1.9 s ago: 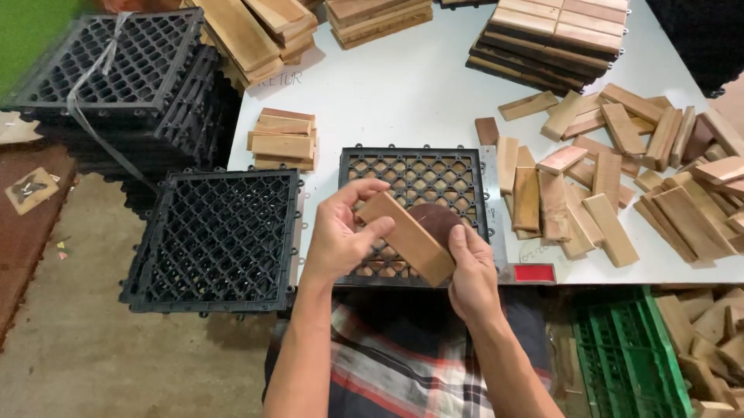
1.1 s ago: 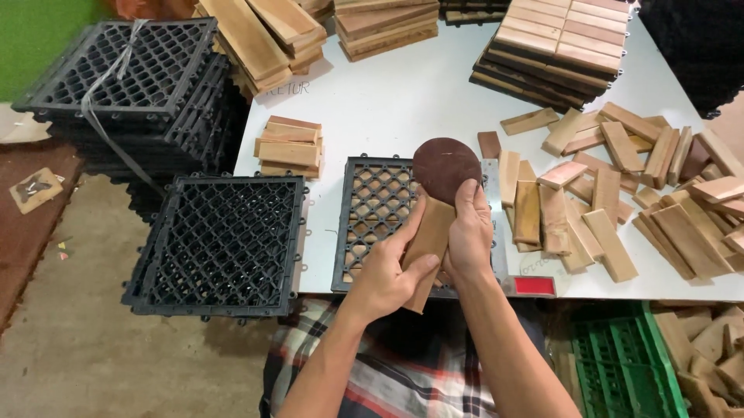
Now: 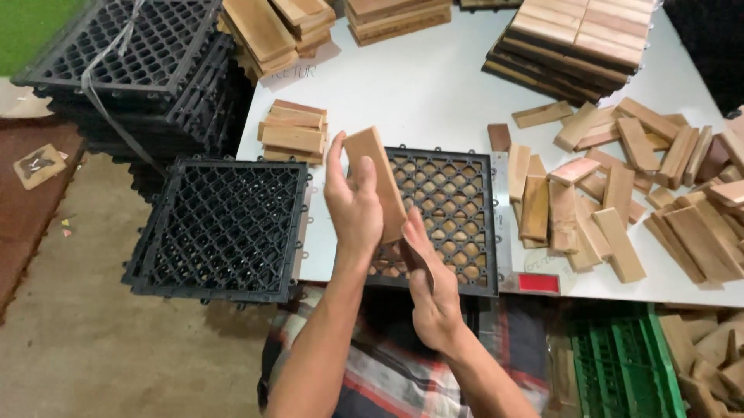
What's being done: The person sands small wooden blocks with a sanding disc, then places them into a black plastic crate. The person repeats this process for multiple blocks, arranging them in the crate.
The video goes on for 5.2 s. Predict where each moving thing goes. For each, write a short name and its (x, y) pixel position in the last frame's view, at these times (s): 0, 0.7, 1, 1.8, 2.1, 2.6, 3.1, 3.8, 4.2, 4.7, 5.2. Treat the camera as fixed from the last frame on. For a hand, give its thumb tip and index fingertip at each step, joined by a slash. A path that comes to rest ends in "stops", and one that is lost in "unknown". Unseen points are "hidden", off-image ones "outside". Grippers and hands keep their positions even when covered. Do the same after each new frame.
round sanding disc: (418, 258) (454, 178) (451, 209) (463, 223) (431, 254) (416, 245) (441, 258) (408, 247) (410, 237) (403, 252) (406, 269)
reddish-brown wooden block: (377, 185) (416, 254) (406, 252) (385, 229) (386, 219) (364, 214) (367, 216) (354, 225) (369, 220) stops
left hand: (365, 159)/(342, 134) (425, 234)/(417, 189) (420, 235)/(418, 186) (377, 207)/(347, 184) (376, 195)/(340, 182) (351, 195)/(311, 178) (351, 197)/(312, 179) (347, 213)/(285, 205) (371, 220)/(319, 201) (363, 209)/(325, 189) (365, 204)/(327, 189)
right hand: (415, 269)/(405, 226) (473, 165)/(461, 165) (463, 211)/(427, 195) (463, 223)/(446, 204) (422, 266)/(442, 225) (418, 252)/(415, 228) (435, 268)/(434, 234) (407, 265)/(407, 223) (414, 247)/(405, 212) (401, 280)/(405, 235) (401, 281)/(402, 252)

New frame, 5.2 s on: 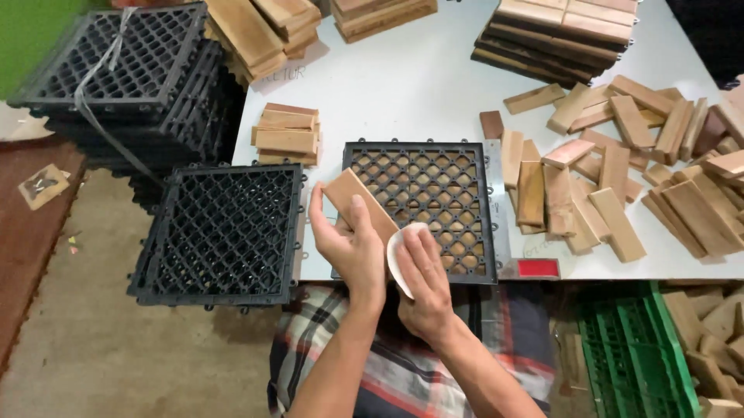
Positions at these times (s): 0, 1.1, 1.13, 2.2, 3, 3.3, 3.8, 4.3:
round sanding disc: (402, 260) (442, 260) (444, 260) (400, 277) (436, 246) (438, 248) (412, 266) (426, 245)
reddish-brown wooden block: (363, 212) (376, 220) (376, 222) (376, 224) (375, 223) (373, 210) (372, 213) (363, 212)
left hand: (356, 199)/(319, 187) (362, 190)/(335, 170) (363, 191)/(336, 171) (366, 197)/(345, 182) (363, 195)/(341, 180) (360, 180)/(334, 162) (355, 190)/(327, 172) (350, 187)/(317, 166)
right hand: (398, 273)/(397, 244) (443, 274)/(438, 241) (438, 272)/(435, 239) (410, 286)/(403, 274) (431, 260)/(435, 236) (438, 263)/(445, 238) (422, 255)/(402, 237) (427, 261)/(433, 237)

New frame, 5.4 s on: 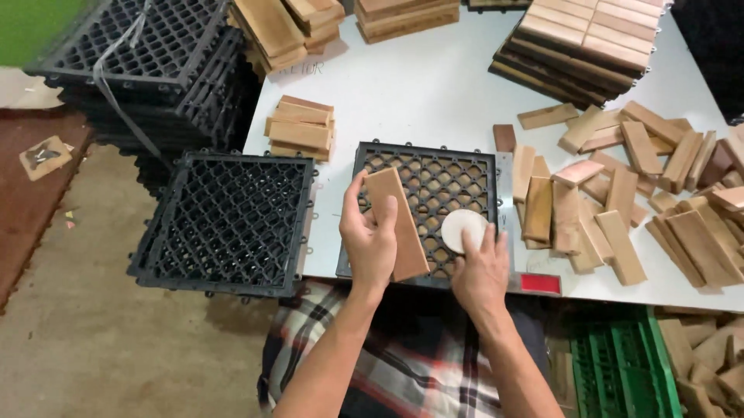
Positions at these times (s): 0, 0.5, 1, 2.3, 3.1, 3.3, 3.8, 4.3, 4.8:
reddish-brown wooden block: (396, 224) (429, 218) (432, 237) (461, 162) stops
pale wooden block with dark patch: (585, 250) (585, 250) (585, 250) (585, 250) (598, 235) (612, 234) (582, 213) (475, 205) (465, 212)
left hand: (389, 202)/(363, 175) (402, 223)/(378, 184) (411, 249)/(401, 216) (443, 171)/(425, 151) (581, 248)/(554, 208) (584, 248)/(547, 208) (519, 200)/(515, 177) (440, 210)/(430, 180) (433, 225)/(418, 186)
right hand: (460, 261)/(465, 232) (473, 238)/(480, 210) (455, 259)/(467, 225) (491, 173)/(516, 152) (571, 254)/(589, 244) (598, 248)/(605, 245) (586, 230)/(578, 216) (492, 234)/(505, 195) (490, 235)/(507, 195)

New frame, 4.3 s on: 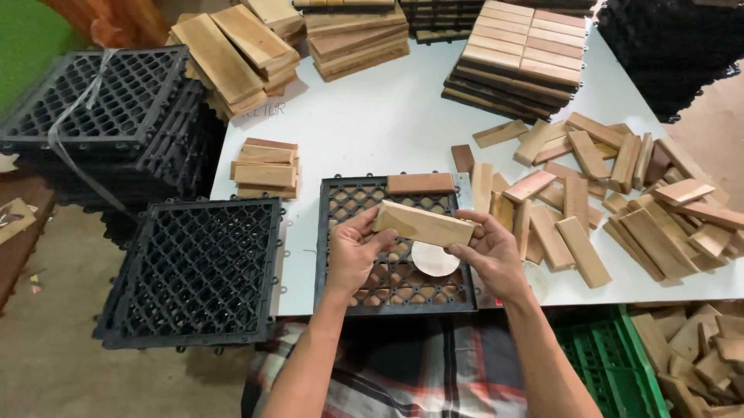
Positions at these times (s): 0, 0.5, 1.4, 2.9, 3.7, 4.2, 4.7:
pale wooden block with dark patch: (424, 225) (417, 233) (416, 234) (414, 197) (427, 196) (588, 209) (597, 228)
left hand: (398, 232)/(387, 204) (391, 247)/(376, 211) (399, 251)/(375, 220) (406, 209)/(398, 184) (403, 206)/(388, 197) (551, 239)/(534, 204) (556, 251)/(541, 224)
right hand: (452, 250)/(460, 211) (450, 251)/(462, 210) (443, 251)/(453, 220) (406, 196)/(428, 176) (438, 215)/(465, 178) (579, 228)/(607, 224) (571, 272)/(599, 258)

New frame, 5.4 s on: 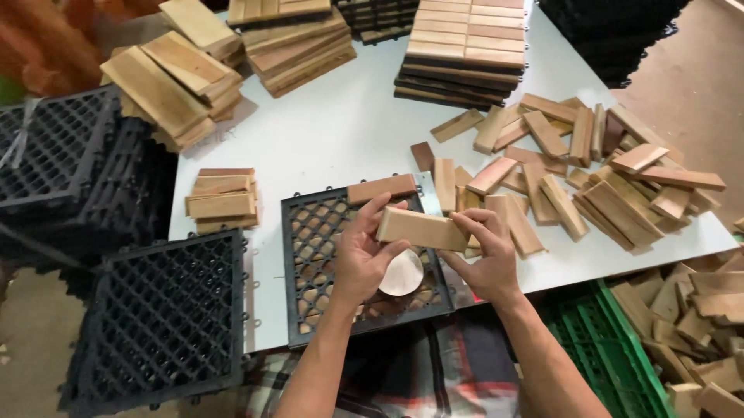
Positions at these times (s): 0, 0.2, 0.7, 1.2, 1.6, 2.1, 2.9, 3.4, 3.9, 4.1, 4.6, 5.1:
round sanding disc: (399, 272) (399, 272) (399, 272) (399, 272) (399, 272) (399, 275) (349, 231) (355, 242) (361, 232) (361, 231) (373, 226) (377, 252)
plain pale wooden block: (423, 229) (389, 241) (371, 249) (365, 254) (348, 267) (344, 272) (345, 273) (348, 271) (356, 266) (354, 267) (360, 269) (362, 278)
left hand: (413, 243)/(388, 192) (368, 258)/(346, 217) (348, 259)/(326, 225) (345, 250)/(326, 216) (337, 256)/(345, 234) (354, 262)/(348, 249) (360, 266)/(349, 237) (363, 269)/(356, 256) (368, 268)/(361, 259) (369, 274)/(362, 264) (371, 273)/(361, 266) (374, 282)/(363, 280)
right hand: (437, 250)/(455, 212) (414, 249)/(429, 229) (398, 255)/(412, 234) (387, 280)/(399, 249) (370, 300)/(376, 271) (403, 269)/(408, 251) (320, 228)/(350, 215) (326, 224)/(359, 222) (351, 203)/(366, 207) (342, 208)/(360, 209) (352, 211)/(373, 211) (346, 227)/(367, 232)

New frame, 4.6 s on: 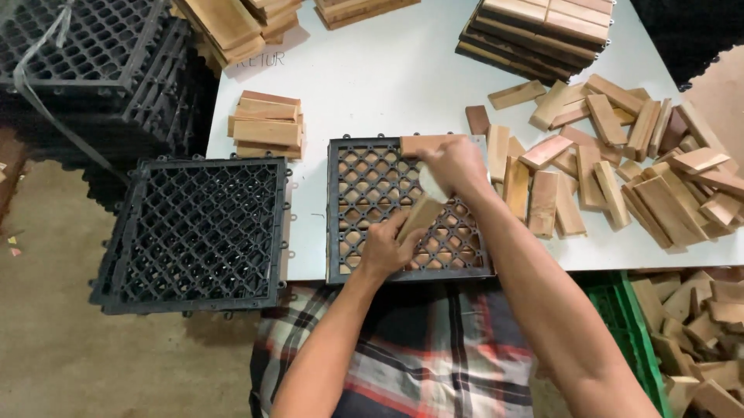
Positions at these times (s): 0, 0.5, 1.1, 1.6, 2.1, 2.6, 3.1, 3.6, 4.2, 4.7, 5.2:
round sanding disc: (434, 181) (440, 207) (448, 174) (493, 195) (452, 238) (461, 235) (461, 235) (461, 235) (443, 224) (445, 226) (399, 192)
plain pale wooden block: (418, 221) (415, 231) (418, 224) (418, 224) (419, 224) (416, 231) (403, 224) (396, 222) (382, 228) (385, 228) (401, 234)
left hand: (425, 227)/(416, 219) (424, 237)/(413, 233) (429, 234)/(417, 231) (421, 230)/(404, 238) (425, 211)/(402, 168) (404, 198)/(396, 176) (390, 195)/(370, 177) (398, 220)/(392, 232) (409, 214)/(390, 215) (405, 225)/(392, 221) (409, 242)/(403, 232)
right hand: (413, 162)/(431, 168) (409, 176)/(424, 187) (435, 138)/(445, 147) (492, 144)/(491, 180) (454, 201)/(437, 192) (438, 262)/(429, 230) (432, 281)/(426, 231) (419, 198)/(418, 181) (431, 236)/(442, 216) (436, 242)/(449, 217) (396, 192)/(391, 203)

